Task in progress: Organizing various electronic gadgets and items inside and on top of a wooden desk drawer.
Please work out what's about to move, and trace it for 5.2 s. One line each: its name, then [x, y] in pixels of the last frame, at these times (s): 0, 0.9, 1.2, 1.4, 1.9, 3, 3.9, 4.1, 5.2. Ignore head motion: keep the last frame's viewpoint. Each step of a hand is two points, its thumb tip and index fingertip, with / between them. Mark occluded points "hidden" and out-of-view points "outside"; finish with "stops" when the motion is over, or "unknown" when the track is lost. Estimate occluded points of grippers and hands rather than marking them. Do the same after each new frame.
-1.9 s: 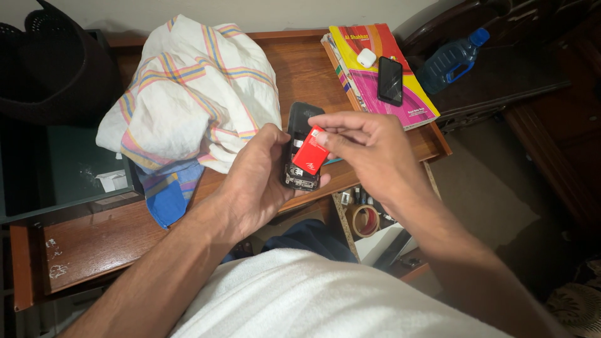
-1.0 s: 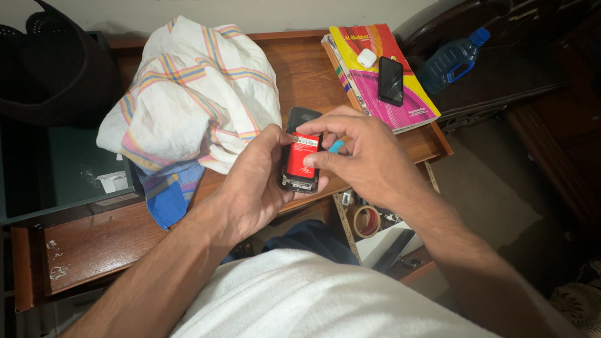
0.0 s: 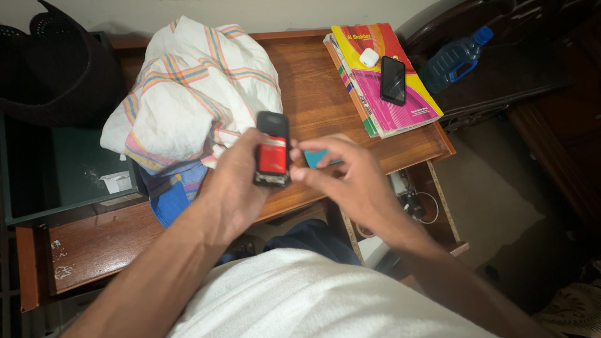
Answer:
blue and black keypad phone: [272, 149] [262, 151] [274, 146] [272, 144] [278, 143] [274, 137] [284, 139] [285, 138] [289, 141]
blue phone back cover: [321, 157] [323, 174] [319, 183] [315, 179] [325, 142] [281, 143] [288, 142] stops
left hand: [266, 136]/[283, 136] [247, 141]/[261, 137] [257, 136]/[272, 134] [256, 133]/[269, 134] [262, 134]/[276, 136] [276, 132]/[282, 130] [284, 133]/[298, 141] [284, 133]/[296, 141] [279, 137]/[286, 135]
right hand: [294, 176]/[297, 149] [325, 207]/[316, 176] [332, 192]/[324, 186] [324, 191]/[323, 188] [340, 145]/[351, 117] [289, 160]/[291, 180] [292, 155]/[292, 174] [292, 155]/[288, 168] [298, 175]/[304, 147]

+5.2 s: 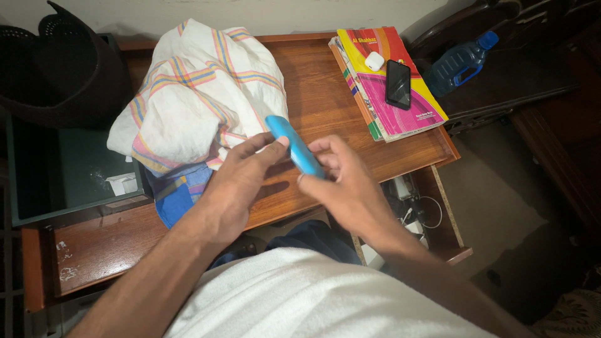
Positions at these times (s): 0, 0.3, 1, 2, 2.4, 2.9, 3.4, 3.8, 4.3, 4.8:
blue and black keypad phone: [295, 149] [301, 165] [327, 185] [378, 231] [362, 214] [347, 209] [342, 213] stops
left hand: [284, 143]/[290, 140] [272, 140]/[276, 131] [305, 164]/[307, 165] [323, 184]/[314, 188] [305, 182]/[291, 183] [278, 189]/[273, 194] [287, 198]/[279, 202] [314, 204]/[308, 211] [355, 215]/[349, 222] [398, 245]/[388, 247]
right hand: [302, 181]/[308, 152] [324, 169]/[308, 170] [350, 203]/[338, 189] [388, 245]/[385, 248] [368, 216]/[366, 217] [349, 221]/[350, 220] [356, 210]/[352, 210] [363, 248]/[357, 246] [396, 260]/[395, 259] [423, 239]/[420, 238]

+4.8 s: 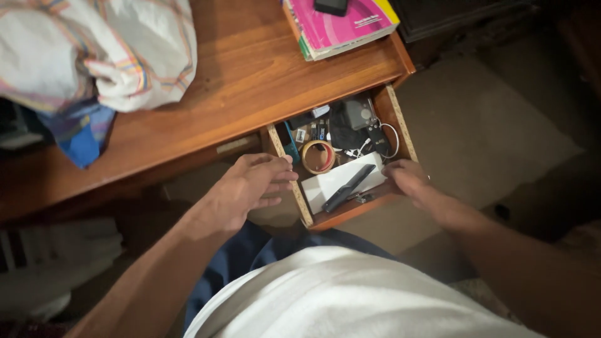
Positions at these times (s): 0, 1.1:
left hand: [288, 160]/[291, 166] [271, 215]/[260, 222]
right hand: [385, 171]/[384, 170] [365, 124]/[362, 125]

